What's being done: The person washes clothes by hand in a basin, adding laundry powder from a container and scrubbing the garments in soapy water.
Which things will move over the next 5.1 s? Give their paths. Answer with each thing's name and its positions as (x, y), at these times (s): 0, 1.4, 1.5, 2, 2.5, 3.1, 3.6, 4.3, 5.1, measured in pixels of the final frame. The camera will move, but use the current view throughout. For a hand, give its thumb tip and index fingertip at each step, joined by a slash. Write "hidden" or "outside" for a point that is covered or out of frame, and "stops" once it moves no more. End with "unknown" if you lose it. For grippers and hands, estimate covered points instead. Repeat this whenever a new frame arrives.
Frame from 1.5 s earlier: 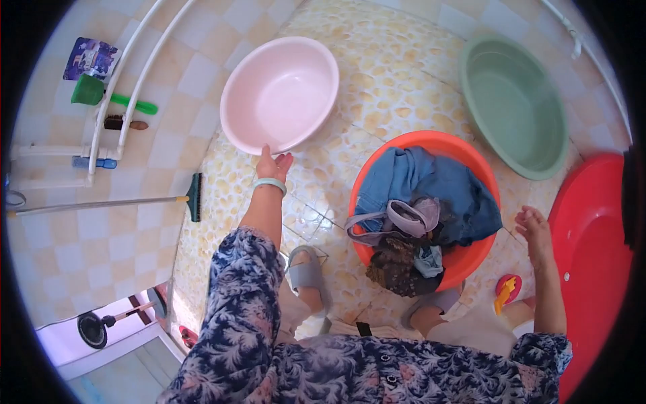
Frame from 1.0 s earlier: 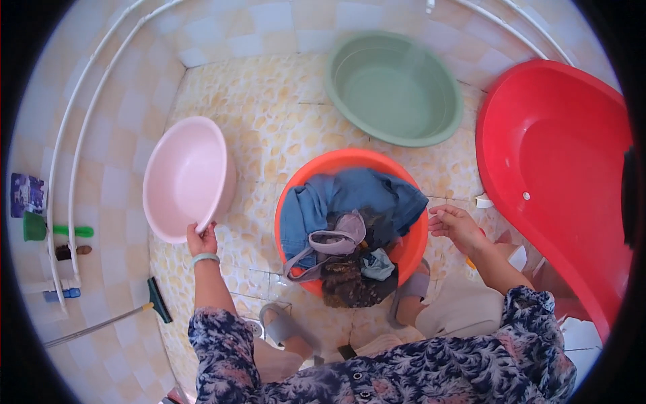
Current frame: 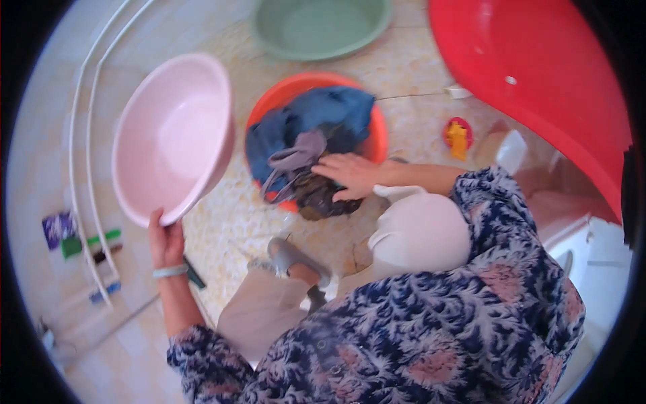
pale pink plastic basin: (174, 139) (164, 170) (169, 164) (169, 159) (172, 157) (179, 162) (183, 159) (201, 183) (225, 193)
blue denim garment: (308, 115) (308, 115) (308, 115) (293, 133) (334, 116) (332, 124) (336, 122) (332, 113) (284, 105)
light grey-green garment: (305, 179) (305, 179) (305, 179) (305, 179) (305, 179) hidden hidden (294, 172) (228, 163)
dark brown patterned garment: (321, 197) (351, 145) (355, 147) (350, 177) (350, 177) (350, 193) (360, 187) (338, 150) (277, 161)
mauve garment with straps: (298, 154) (337, 107) (341, 109) (367, 146) (367, 146) (366, 115) (375, 113) hidden hidden
left hand: (160, 209)/(162, 202) (167, 230)/(171, 226) (171, 226)/(173, 222) (172, 225)/(173, 220) (175, 221)/(177, 214) (182, 223)/(184, 217) (184, 221)/(185, 214) (214, 238)/(214, 232) (240, 242)/(245, 234)
right hand: (337, 196)/(316, 168) (376, 109)/(372, 89) (376, 122)/(370, 96) (326, 149)/(307, 126) (338, 149)/(329, 146) (373, 178)/(346, 153) (381, 171)/(348, 149) (346, 131)/(343, 117) (315, 84)/(308, 76)

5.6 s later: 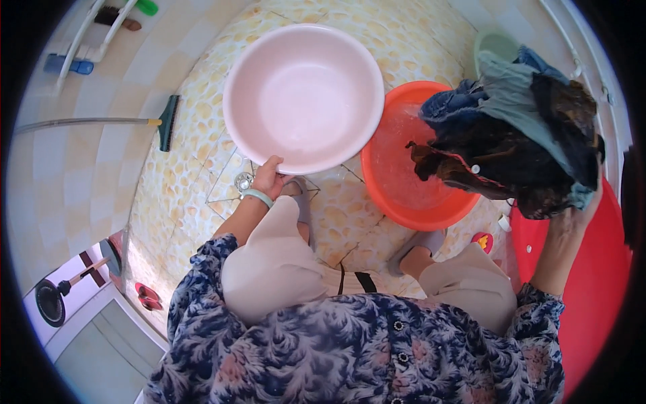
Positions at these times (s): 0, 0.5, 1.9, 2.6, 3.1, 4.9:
pale pink plastic basin: (304, 99) (306, 97) (315, 98) (302, 98) (297, 82) (289, 85)
orange plastic basin: (421, 157) (421, 157) (421, 157) (421, 157) (420, 131) (413, 117)
blue denim garment: (464, 96) (368, 17) (328, 76) (314, 77) (309, 83) (309, 83)
light grey-green garment: (527, 109) outside (284, 92) stops
dark brown patterned garment: (505, 160) (476, 50) (289, 121) stops
left hand: (281, 157)/(286, 154) (291, 155)/(296, 153) (293, 158)/(297, 154) (280, 156)/(286, 155) (257, 130)/(244, 125) (359, 136)/(353, 131)

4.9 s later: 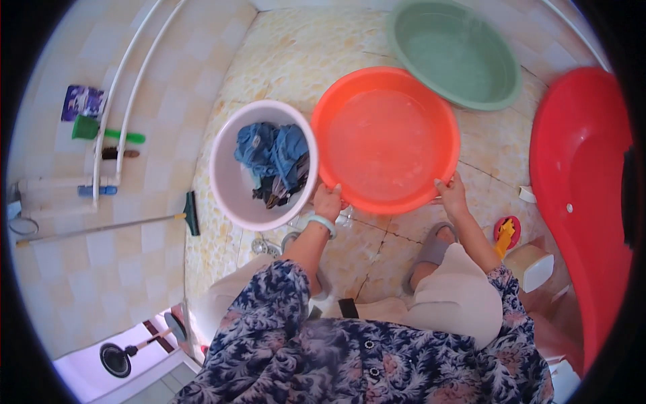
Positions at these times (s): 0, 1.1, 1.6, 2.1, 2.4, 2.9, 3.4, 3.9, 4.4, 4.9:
pale pink plastic basin: (263, 166) (266, 182) (265, 185) (269, 184) (262, 183) (308, 172) (350, 181) (344, 173) (334, 173) (317, 188)
orange plastic basin: (385, 140) (375, 131) (349, 97) (328, 75) (313, 76) stops
left hand: (337, 184)/(334, 180) (268, 233)/(262, 235) (267, 239)/(260, 240) (268, 243)/(259, 244) (274, 233)/(268, 241) (320, 222)/(315, 233) (339, 228)/(338, 226) (316, 208)/(318, 207) (303, 222)/(303, 222) (286, 241)/(279, 236)
right hand: (434, 180)/(440, 169) (419, 173)/(416, 167) (393, 116)/(392, 113) (364, 100)/(360, 102) (311, 181)/(319, 171) (367, 174)/(372, 167) (398, 202)/(407, 197) (415, 121)/(417, 98) (525, 205)/(525, 207) (518, 239)/(519, 235)

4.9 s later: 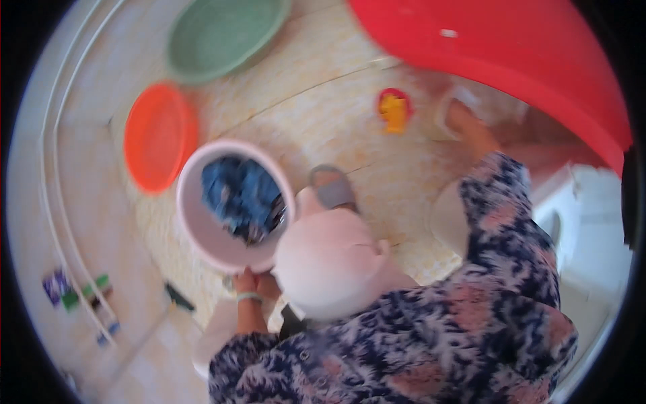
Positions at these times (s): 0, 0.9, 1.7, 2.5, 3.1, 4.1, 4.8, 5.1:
light grey-green garment: (234, 203) (234, 203) (234, 203) (234, 203) (234, 203) (241, 191) (206, 232) (192, 252)
white plastic scoop: hidden hidden hidden (464, 135) (467, 130) (286, 150) (263, 176) (262, 178)
left hand: (245, 265)/(241, 264) (255, 216)/(230, 207) (290, 211)/(276, 189) (283, 237)/(280, 226) (287, 239)/(283, 230) (256, 198)/(243, 197) (195, 225)/(203, 223) (175, 240)/(183, 235)
right hand: (448, 116)/(447, 112) (462, 129)/(461, 126) (463, 141)/(462, 140) (472, 132)/(476, 138) (475, 132)/(477, 138) (293, 143)/(299, 150) (273, 166)/(280, 173) (271, 169)/(278, 176)

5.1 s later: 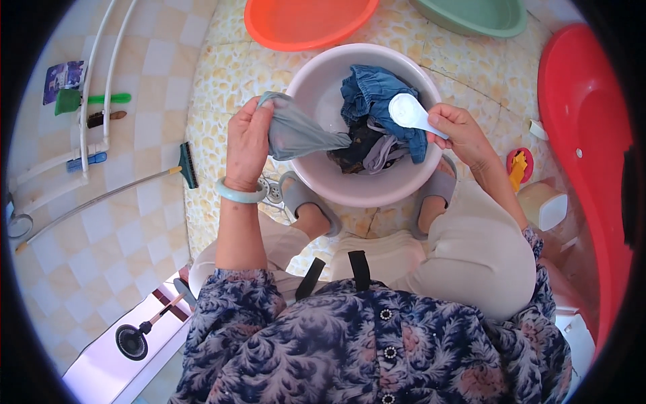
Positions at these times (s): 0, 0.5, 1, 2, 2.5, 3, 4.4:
light grey-green garment: (297, 129) (258, 96) (341, 132) stops
white plastic scoop: (412, 114) (409, 115) (412, 119) (365, 97) (367, 102) (366, 102) (361, 93)
left hand: (268, 102)/(281, 104) (194, 67)/(220, 61) (355, 175)/(356, 171) (346, 149)/(340, 145) (333, 136)/(333, 141) (331, 138)/(331, 139) (339, 93)/(342, 94)
right hand: (430, 115)/(430, 125) (429, 115)/(429, 126) (430, 119)/(431, 131) (382, 98)/(385, 103) (383, 101)/(386, 109) (383, 103)/(384, 110) (375, 102)/(374, 96)

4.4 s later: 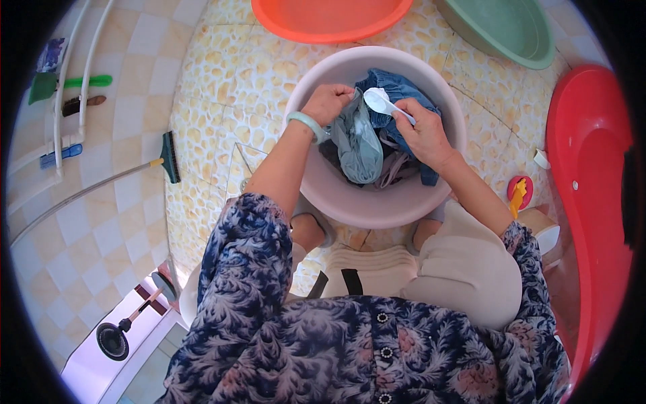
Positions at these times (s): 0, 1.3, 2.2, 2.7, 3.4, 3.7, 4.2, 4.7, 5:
blue denim garment: (400, 105) (400, 105) (400, 105) (400, 105) (400, 105) (413, 119) (410, 118) (386, 136) (384, 134)
light grey-green garment: (356, 139) (353, 130) (345, 117) (342, 162) (376, 195) (382, 193) stops
white plastic scoop: (383, 103) (407, 98) (415, 107) (434, 126) (437, 115) (463, 116) (465, 118) (455, 107) (412, 101)
left hand: (352, 96)/(354, 96) (382, 164)/(363, 141) (354, 132)/(338, 105) (332, 153)/(330, 148) (389, 201)/(391, 181) (382, 136)/(374, 120) (348, 77)/(349, 73) (299, 136)/(304, 134) (296, 107)/(308, 107)
right hand: (397, 116)/(396, 109) (420, 109)/(417, 110) (430, 118)/(428, 120) (455, 142)/(450, 137) (460, 133)/(454, 126) (483, 129)/(476, 126) (488, 132)/(480, 130) (471, 126)/(467, 118) (437, 124)/(434, 114)

